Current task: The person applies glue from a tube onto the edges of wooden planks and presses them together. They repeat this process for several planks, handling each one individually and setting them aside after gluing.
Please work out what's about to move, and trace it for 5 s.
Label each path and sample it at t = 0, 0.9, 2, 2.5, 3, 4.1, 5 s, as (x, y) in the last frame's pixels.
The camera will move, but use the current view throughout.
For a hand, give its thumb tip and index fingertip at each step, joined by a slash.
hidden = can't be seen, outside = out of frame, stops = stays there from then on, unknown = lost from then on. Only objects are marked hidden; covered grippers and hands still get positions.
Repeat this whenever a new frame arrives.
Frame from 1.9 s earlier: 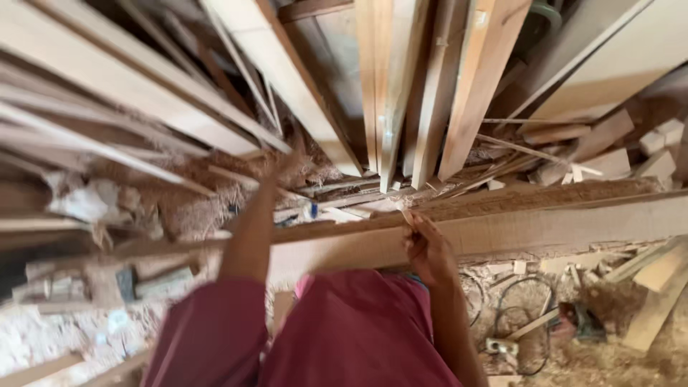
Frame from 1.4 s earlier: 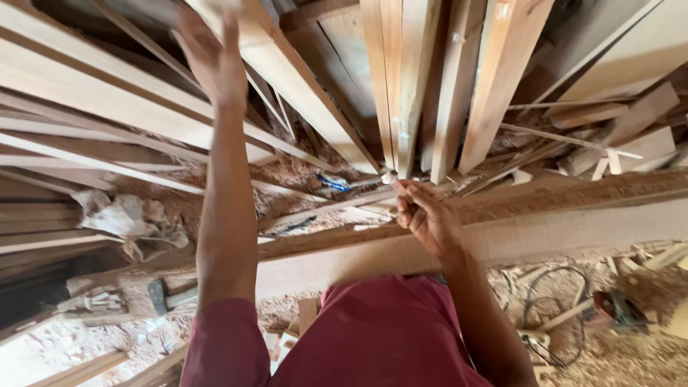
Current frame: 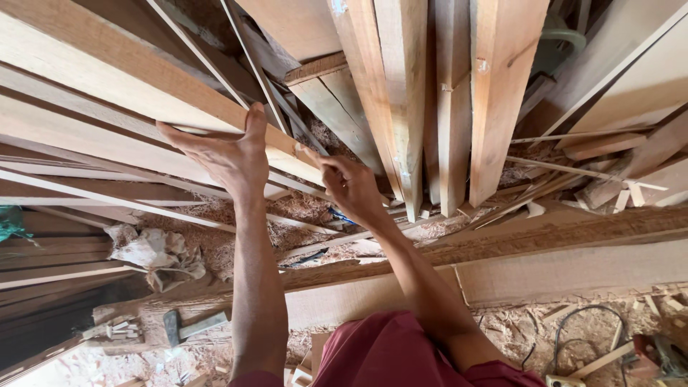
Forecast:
long pale wooden plank: (183, 99) (162, 105) (166, 114) (144, 88) (150, 104) (234, 77) (234, 8)
small wooden glue stick: (308, 154) (308, 167) (373, 201) (314, 178) (297, 163) (334, 158) (323, 170)
left hand: (257, 105)/(154, 126) (251, 110)/(152, 129) (191, 149)/(122, 134) (189, 100)/(58, 99) (224, 121)/(112, 144) (289, 96)/(104, 76) (276, 82)/(119, 19)
right hand: (325, 171)/(321, 162) (329, 174)/(312, 164) (389, 211)/(375, 207) (330, 193)/(317, 188) (298, 188)/(298, 172) (339, 178)/(345, 175) (332, 178)/(335, 181)

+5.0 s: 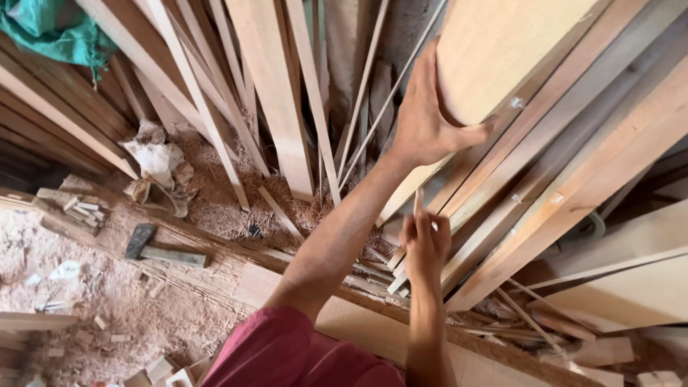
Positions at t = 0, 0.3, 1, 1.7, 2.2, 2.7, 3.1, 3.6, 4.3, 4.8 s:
long pale wooden plank: (489, 70) (465, 12) (334, 225) stops
small wooden glue stick: (418, 202) (429, 276) (412, 286) (398, 294) (390, 294) (392, 298) hidden hidden hidden outside
blue and white glue tube: (335, 256) (335, 256) (335, 256) (335, 256) (305, 243) (331, 256) (312, 231) (403, 338) outside outside
left hand: (493, 126)/(438, 30) (436, 90)/outside (355, 196)/(351, 202) (313, 241)/(313, 235) (309, 256)/(323, 237) (331, 256)/(334, 246) (316, 237)/(318, 232) (398, 348)/(401, 344) outside outside
right hand: (423, 212)/(420, 216) (420, 280)/(422, 282) (394, 264)/(404, 256) (378, 299)/(390, 287) (366, 297)/(382, 289) (367, 305)/(386, 295) (357, 295)/(374, 286) outside outside outside

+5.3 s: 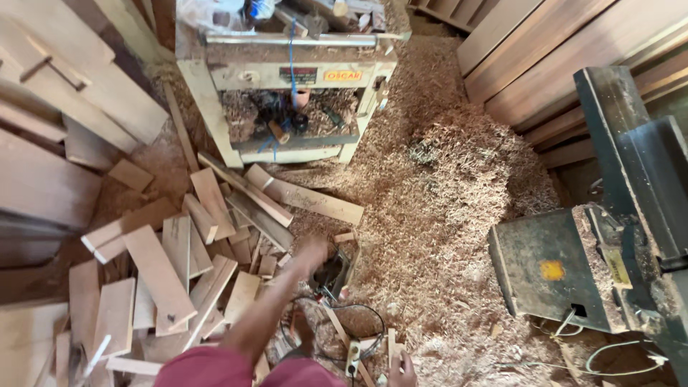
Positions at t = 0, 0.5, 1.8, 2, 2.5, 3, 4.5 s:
small wooden glue stick: (402, 362) (397, 352) outside outside outside outside hidden
left hand: (328, 256)/(329, 260) (334, 342)/(334, 329) outside outside outside outside outside
right hand: (394, 342)/(404, 337) (392, 369)/(392, 361) outside outside outside outside outside

